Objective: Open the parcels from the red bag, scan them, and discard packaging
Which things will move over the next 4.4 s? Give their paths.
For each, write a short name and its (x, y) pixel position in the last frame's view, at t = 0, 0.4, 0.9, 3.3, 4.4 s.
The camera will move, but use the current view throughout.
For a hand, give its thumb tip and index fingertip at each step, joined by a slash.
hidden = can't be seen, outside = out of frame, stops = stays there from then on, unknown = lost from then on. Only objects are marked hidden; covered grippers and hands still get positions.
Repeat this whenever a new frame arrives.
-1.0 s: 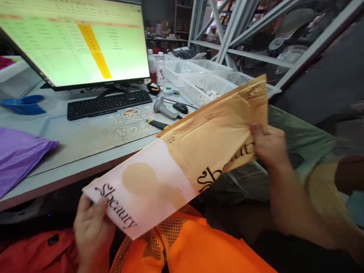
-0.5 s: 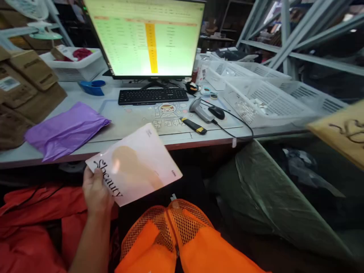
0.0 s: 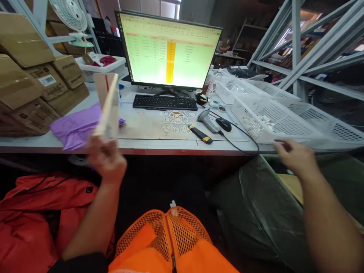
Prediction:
flat pink Sbeauty product box: (149, 144) (153, 131) (158, 129) hidden hidden
grey barcode scanner: (208, 121) (207, 120) (189, 120) (208, 121) (208, 121)
right hand: (272, 145)/(270, 143) (206, 126)/(210, 122) (195, 131)/(199, 127) unknown

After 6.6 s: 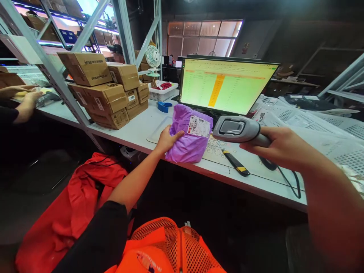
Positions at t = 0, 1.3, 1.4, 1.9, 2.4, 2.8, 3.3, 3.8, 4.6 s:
grey barcode scanner: (240, 131) (234, 141) (233, 143) (234, 144) stops
purple plastic mailer: (189, 136) (179, 141) (180, 141) (179, 141) (168, 110) (184, 146) stops
yellow and black utility knife: (235, 162) (235, 162) (235, 162) (235, 162) (231, 157) (227, 145) (228, 145) (224, 151) (229, 158)
left hand: (184, 130)/(177, 131) (171, 137)/(168, 141) (171, 138)/(168, 141) (170, 138)/(167, 142) (164, 133)/(166, 132) (181, 161)/(192, 159) (181, 161)/(191, 159) (185, 145)/(187, 139) (187, 144)/(186, 147)
right hand: (238, 145)/(244, 142) (233, 136)/(235, 137) (224, 135)/(224, 135) (214, 131)/(216, 131) (229, 158)/(231, 155) (225, 146)/(221, 142) (223, 145)/(222, 146) (222, 151)/(224, 147) unknown

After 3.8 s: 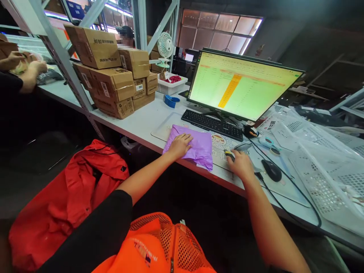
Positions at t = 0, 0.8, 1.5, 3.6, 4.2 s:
purple plastic mailer: (191, 146) (189, 147) (184, 161) outside hidden
yellow and black utility knife: (231, 156) (235, 164) stops
white and yellow pouch: hidden hidden (182, 153) (205, 178) (201, 185)
left hand: (191, 145)/(194, 139) (193, 144)/(192, 147) (181, 177)/(176, 187) (194, 159)/(191, 153) (171, 170)/(169, 167)

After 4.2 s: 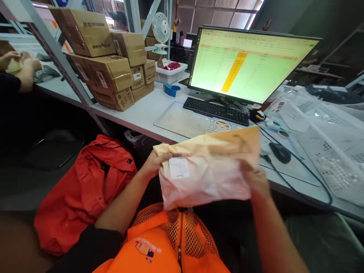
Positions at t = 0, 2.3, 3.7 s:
grey barcode scanner: (263, 153) (252, 128) (227, 135)
white and yellow pouch: (208, 168) (174, 138) (170, 141)
left hand: (177, 155)/(174, 153) (199, 147)/(199, 160) (136, 144)/(143, 147)
right hand: (236, 161)/(233, 162) (241, 133)/(247, 137) (227, 142)/(225, 141)

